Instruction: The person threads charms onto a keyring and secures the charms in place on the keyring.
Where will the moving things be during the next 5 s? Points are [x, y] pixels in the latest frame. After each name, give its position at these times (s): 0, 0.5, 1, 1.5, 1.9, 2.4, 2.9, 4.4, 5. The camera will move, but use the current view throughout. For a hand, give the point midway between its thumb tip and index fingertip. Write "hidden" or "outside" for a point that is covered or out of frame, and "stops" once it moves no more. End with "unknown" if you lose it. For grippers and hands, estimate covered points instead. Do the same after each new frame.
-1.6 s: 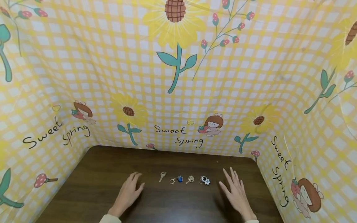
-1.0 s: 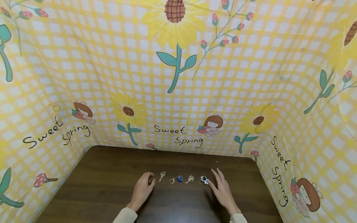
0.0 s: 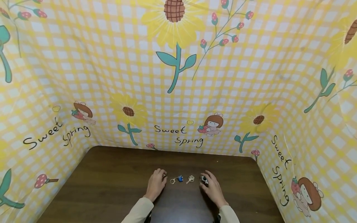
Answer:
white astronaut charm keychain: [204, 180] [204, 180] [204, 178] [204, 179] [203, 178] [202, 179] [203, 179] [202, 175] [198, 168]
left hand: [161, 175] [163, 171] [162, 172] [161, 172] [162, 171] [161, 170] [162, 169] [166, 157] [170, 153]
right hand: [195, 178] [193, 179] [194, 179] [195, 179] [194, 177] [195, 180] [194, 178] [198, 163] [196, 156]

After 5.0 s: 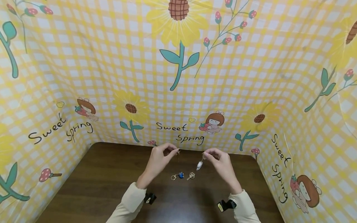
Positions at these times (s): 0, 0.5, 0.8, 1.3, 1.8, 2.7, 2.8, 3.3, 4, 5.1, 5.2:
small metal key with ring: [179, 152] [183, 154] [185, 155] [187, 155] [189, 156] [190, 157] [190, 157] [190, 157] [186, 155] [185, 161] [185, 161]
white astronaut charm keychain: [200, 165] [197, 164] [194, 166] [191, 167] [192, 167] [192, 170] [196, 169] [194, 165] [191, 170] [183, 176] [184, 178]
left hand: [172, 150] [176, 150] [177, 151] [180, 155] [182, 157] [181, 155] [181, 155] [182, 156] [180, 152] [179, 155] [180, 156]
right hand: [198, 153] [195, 151] [192, 152] [189, 152] [190, 152] [189, 155] [190, 154] [190, 154] [191, 159] [183, 162] [182, 162]

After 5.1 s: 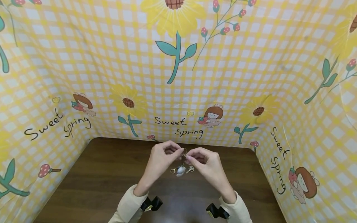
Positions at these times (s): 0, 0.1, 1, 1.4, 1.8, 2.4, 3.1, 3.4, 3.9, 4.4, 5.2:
small metal key with ring: [184, 155] [183, 155] [187, 153] [188, 154] [188, 154] [190, 153] [189, 152] [189, 151] [188, 154] stops
white astronaut charm keychain: [181, 170] [182, 172] [185, 169] [187, 168] [188, 168] [190, 167] [190, 169] [189, 166] [191, 164] [188, 166] [191, 168]
left hand: [177, 150] [178, 150] [180, 152] [182, 153] [182, 152] [181, 150] [181, 151] [181, 152] [181, 153] [182, 156] [181, 156]
right hand: [181, 156] [180, 156] [184, 153] [185, 153] [185, 153] [187, 151] [187, 152] [187, 151] [188, 150] [186, 152] [188, 150]

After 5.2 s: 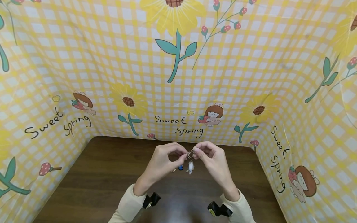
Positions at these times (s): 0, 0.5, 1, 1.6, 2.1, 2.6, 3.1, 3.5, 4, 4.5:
white astronaut charm keychain: [191, 167] [190, 165] [189, 166] [188, 167] [189, 165] [187, 167] [188, 166] [187, 163] [187, 160] [184, 162]
right hand: [188, 149] [187, 149] [185, 150] [187, 152] [186, 153] [185, 157] stops

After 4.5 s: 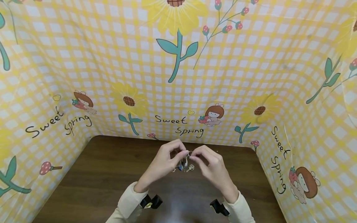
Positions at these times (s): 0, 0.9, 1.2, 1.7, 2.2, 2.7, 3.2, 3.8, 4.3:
white astronaut charm keychain: [184, 162] [183, 161] [192, 175] [195, 171] [193, 170] [191, 166] [190, 167] [196, 167] [194, 172]
right hand: [185, 156] [182, 156] [184, 155] [186, 152] [186, 154] [185, 152] [186, 151] [192, 154] [191, 158]

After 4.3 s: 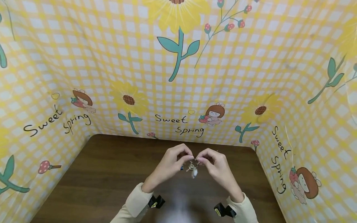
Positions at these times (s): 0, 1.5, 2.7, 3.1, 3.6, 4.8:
small metal key with ring: [192, 163] [190, 165] [193, 164] [194, 165] [197, 167] [213, 168]
white astronaut charm keychain: [195, 172] [192, 180] [198, 172] [198, 171] [201, 174] [213, 175]
left hand: [187, 157] [187, 156] [188, 158] [189, 159] [191, 160] [165, 156]
right hand: [192, 158] [189, 162] [193, 156] [194, 155] [195, 160] [210, 163]

